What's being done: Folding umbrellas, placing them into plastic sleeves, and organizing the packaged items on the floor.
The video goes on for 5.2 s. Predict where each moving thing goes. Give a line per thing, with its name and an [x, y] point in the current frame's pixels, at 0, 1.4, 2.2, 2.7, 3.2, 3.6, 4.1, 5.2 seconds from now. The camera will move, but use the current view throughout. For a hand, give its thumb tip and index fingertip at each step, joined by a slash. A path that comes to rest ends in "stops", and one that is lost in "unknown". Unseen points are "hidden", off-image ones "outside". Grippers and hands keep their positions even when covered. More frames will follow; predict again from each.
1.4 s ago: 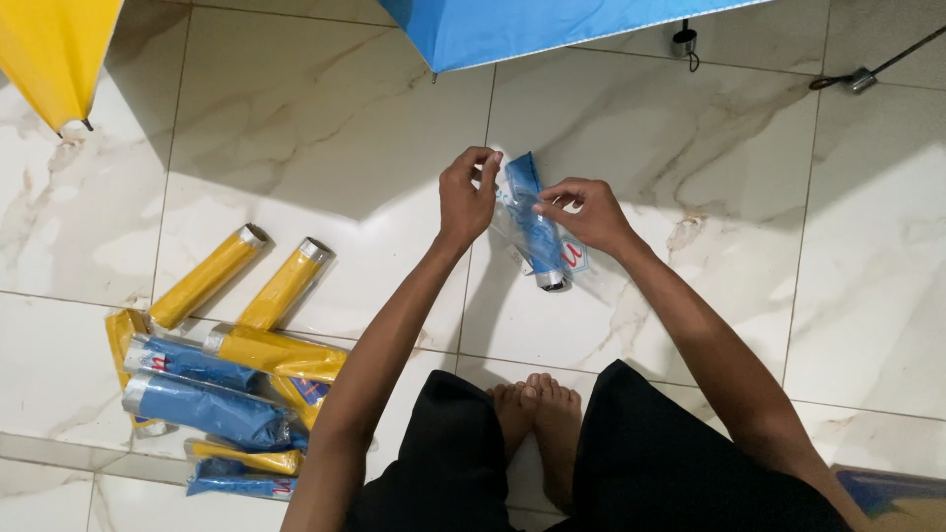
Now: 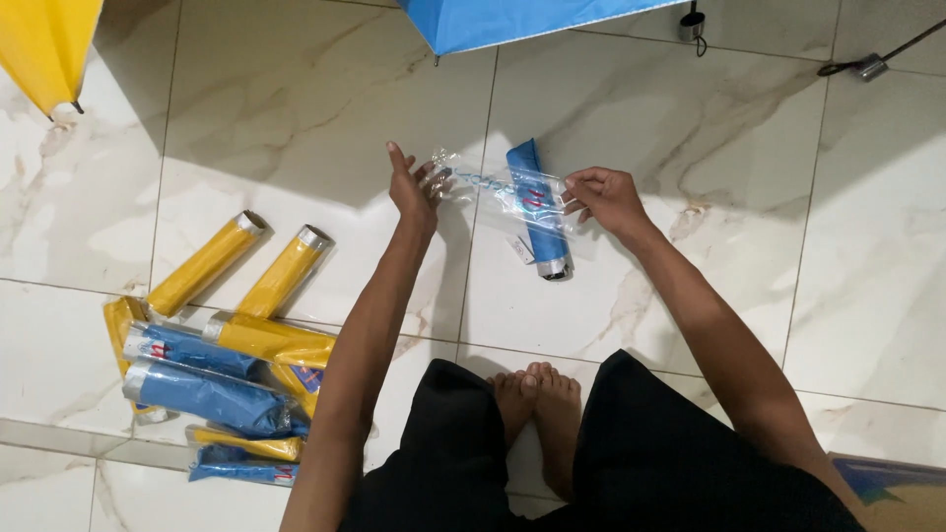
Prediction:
folded blue umbrella with white label: [537, 210] [538, 209] [538, 207] [546, 211] [554, 236] [554, 234] [541, 222] [537, 215]
clear printed plastic sleeve: [503, 197] [471, 198] [499, 200] [458, 154] [434, 141] [442, 131] [455, 126] [477, 142]
left hand: [389, 144]/[412, 159] [479, 183]/[472, 185] [510, 189]/[510, 189] [463, 147]/[470, 151] [440, 132]/[440, 134] [455, 130]/[448, 121] [467, 134]/[500, 122] [491, 155]/[480, 128]
right hand: [567, 184]/[565, 182] [532, 229]/[556, 217] [530, 222]/[552, 213] [546, 225]/[538, 219] [566, 259]/[548, 256] [564, 257]/[550, 259] [547, 248]/[537, 244] [527, 233]/[524, 233]

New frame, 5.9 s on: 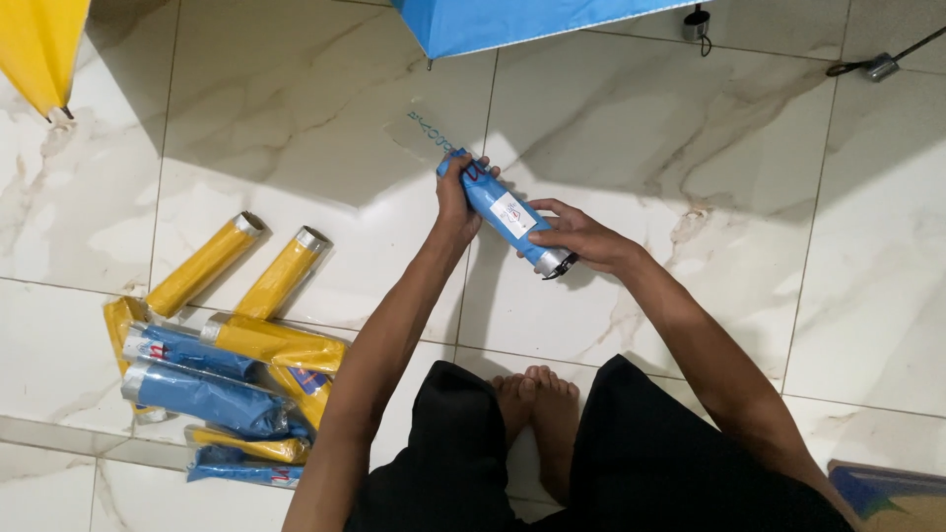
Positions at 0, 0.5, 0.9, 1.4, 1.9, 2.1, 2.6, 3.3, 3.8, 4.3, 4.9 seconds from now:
folded blue umbrella with white label: [506, 211] [498, 200] [488, 198] [492, 197] [506, 190] [502, 194] [494, 195] [489, 187] [483, 192] [479, 178] [483, 167]
clear printed plastic sleeve: [455, 160] [472, 165] [466, 169] [467, 163] [475, 146] [468, 155] [467, 152] [469, 156] [472, 170] [475, 169] [483, 167]
left hand: [472, 155]/[460, 149] [488, 160]/[491, 156] [471, 154]/[489, 157] [462, 149]/[494, 144] [460, 145]/[479, 149] [448, 136]/[482, 137] [452, 145]/[483, 145] [458, 136]/[494, 146] [451, 141]/[487, 154] [460, 145]/[496, 162] [472, 146]/[507, 158]
right hand: [531, 238]/[524, 209] [522, 223]/[527, 205] [524, 243]/[530, 206] [514, 223]/[522, 232] [524, 212]/[533, 224] [516, 217]/[523, 226] [510, 222]/[516, 225] [517, 227]/[530, 204] [525, 275]/[508, 232] [517, 255]/[507, 223] [516, 234]/[511, 191]

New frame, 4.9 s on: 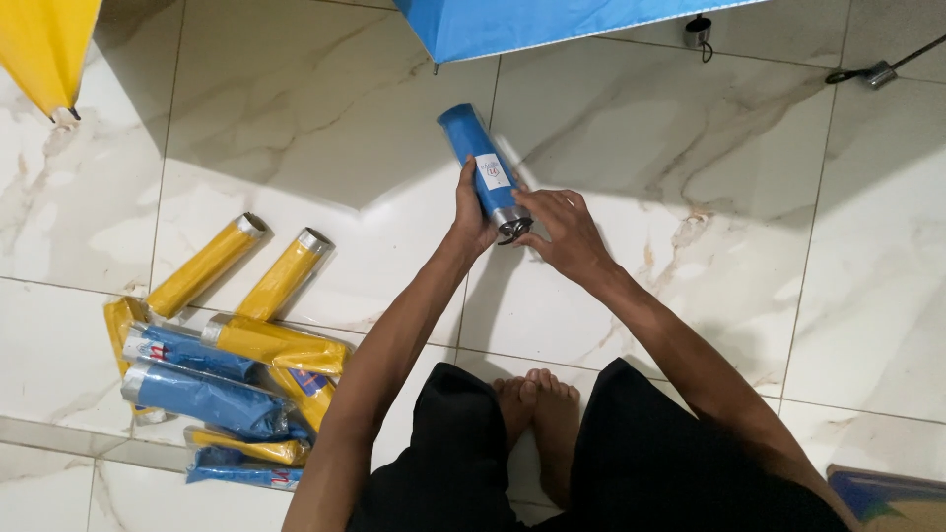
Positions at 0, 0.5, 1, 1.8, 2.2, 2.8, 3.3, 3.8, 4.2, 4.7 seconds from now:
folded blue umbrella with white label: [485, 171] [488, 164] [509, 175] [747, 292] [828, 484] outside outside outside outside outside
clear printed plastic sleeve: [485, 171] [493, 170] [509, 175] [747, 292] [828, 484] outside outside outside outside outside
left hand: [475, 150]/[509, 162] [509, 162]/[514, 165] [464, 123]/[489, 127] [717, 214]/[721, 229] [869, 453]/[854, 418] outside outside outside outside outside
right hand: [518, 239]/[513, 195] [523, 215]/[545, 185] [545, 236]/[542, 211] [777, 362]/[775, 339] outside outside outside outside outside outside

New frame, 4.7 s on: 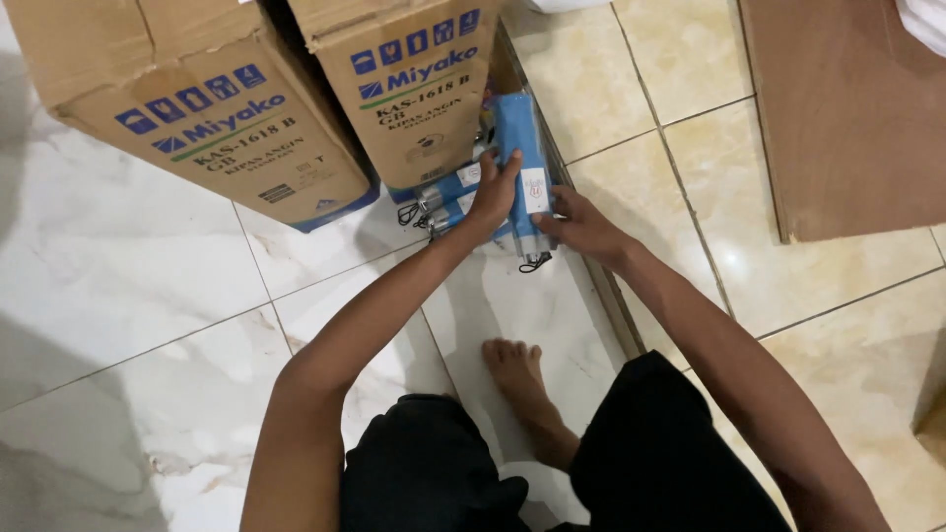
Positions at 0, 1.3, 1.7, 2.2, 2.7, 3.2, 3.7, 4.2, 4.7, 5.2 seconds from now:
folded blue umbrella with white label: [525, 176] [465, 46] [464, 63] [458, 53] [456, 43] [459, 20] [457, 33] [458, 33] [454, 42] [455, 46]
clear printed plastic sleeve: [525, 176] [465, 46] [464, 63] [458, 53] [456, 43] [459, 20] [457, 33] [458, 33] [454, 42] [455, 46]
left hand: [517, 147]/[497, 147] [460, 74]/[467, 96] [480, 94]/[477, 109] [473, 103]/[479, 103] [487, 77]/[469, 73] [480, 27]/[476, 57] [477, 80]/[462, 67] [486, 87]/[460, 69] [495, 90]/[461, 66] [501, 99]/[461, 68]
right hand: [529, 213]/[538, 194] [470, 87]/[481, 70] [477, 101]/[480, 94] [469, 72]/[471, 84] [455, 106]/[455, 75] [466, 78]/[455, 56] [466, 99]/[468, 99] [469, 96]/[462, 87] [474, 103]/[461, 76] [478, 109]/[467, 94]

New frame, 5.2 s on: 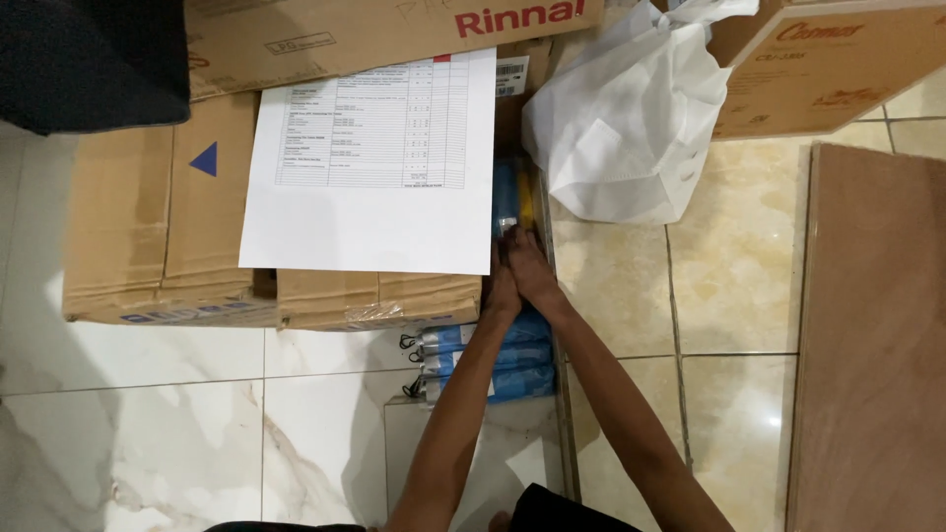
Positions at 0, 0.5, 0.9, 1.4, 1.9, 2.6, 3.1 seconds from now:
folded blue umbrella with white label: [506, 207] [510, 206] [509, 212] [502, 227] [500, 265] hidden hidden
clear printed plastic sleeve: [506, 207] [510, 206] [509, 212] [502, 227] [500, 265] hidden hidden
left hand: [533, 269]/[504, 230] [535, 274]/[507, 224] [533, 286]/[510, 229] [539, 300]/[515, 236] [506, 332]/[508, 300] [209, 430]/[182, 411] outside
right hand: [514, 260]/[508, 244] [514, 261]/[504, 242] [506, 263]/[512, 238] [525, 269]/[523, 239] [505, 314]/[518, 313] [225, 415]/[226, 373] outside

